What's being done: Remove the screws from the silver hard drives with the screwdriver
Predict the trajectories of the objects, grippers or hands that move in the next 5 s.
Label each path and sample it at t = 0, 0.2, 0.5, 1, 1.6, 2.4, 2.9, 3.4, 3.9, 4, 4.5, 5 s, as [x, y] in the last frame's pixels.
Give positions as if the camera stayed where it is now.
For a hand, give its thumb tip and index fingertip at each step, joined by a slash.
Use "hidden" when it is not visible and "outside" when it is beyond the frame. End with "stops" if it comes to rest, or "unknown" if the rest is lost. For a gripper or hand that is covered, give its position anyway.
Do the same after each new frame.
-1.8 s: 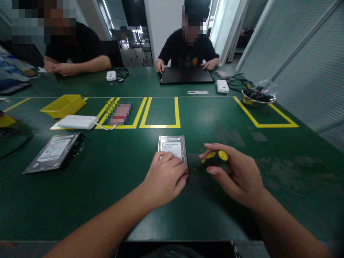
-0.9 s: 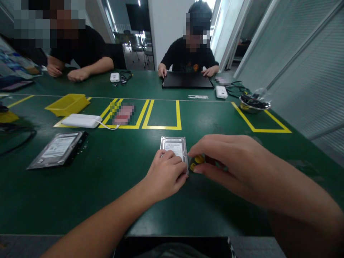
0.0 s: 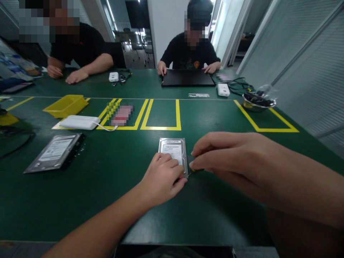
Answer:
black and yellow screwdriver: [195, 166] [194, 166] [196, 168] [197, 168] [197, 165] [197, 166] [199, 167] [197, 168] [200, 169] [199, 167] [204, 156] [203, 160]
right hand: [206, 164]/[194, 175] [208, 164]/[192, 177] [204, 167]/[194, 175] [201, 166]/[192, 169] [205, 161]/[199, 166] [204, 165]/[200, 169] [208, 164]/[200, 171] [212, 160]/[197, 174] [207, 163]/[196, 171] [206, 165]/[196, 170] [189, 158]/[211, 162] [189, 158]/[200, 162]

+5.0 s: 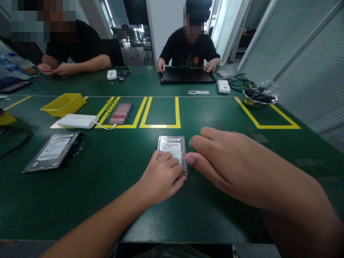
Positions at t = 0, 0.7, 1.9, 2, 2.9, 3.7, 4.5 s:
black and yellow screwdriver: [202, 157] [200, 163] [191, 163] [191, 166] [193, 164] [198, 164] [194, 152]
right hand: [187, 156]/[198, 160] [201, 165]/[195, 172] [204, 159]/[189, 174] [205, 160]/[188, 174] [211, 162]/[195, 177] [205, 157]/[187, 162] [184, 153]/[201, 158]

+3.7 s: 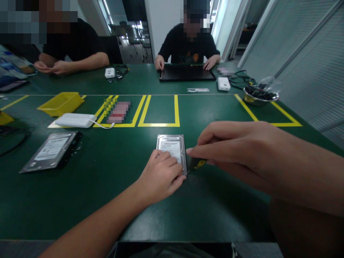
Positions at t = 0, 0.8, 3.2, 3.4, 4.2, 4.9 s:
black and yellow screwdriver: [198, 163] [194, 150] hidden [247, 131] [211, 139] [209, 140]
right hand: [206, 155]/[187, 160] [184, 151]/[201, 156] unknown

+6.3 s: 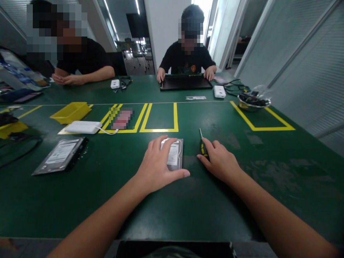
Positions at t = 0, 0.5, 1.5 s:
left hand: [186, 172]/[176, 141] [192, 163]/[178, 130] [182, 164]/[169, 132]

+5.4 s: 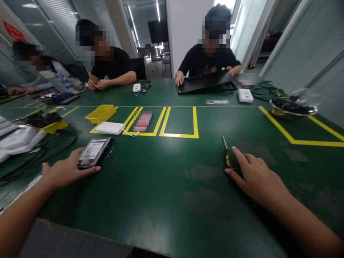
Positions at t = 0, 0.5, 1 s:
silver hard drive: [95, 153] [91, 147] [88, 131]
left hand: [98, 164]/[83, 149] [92, 155]/[73, 145] [92, 136]/[65, 136]

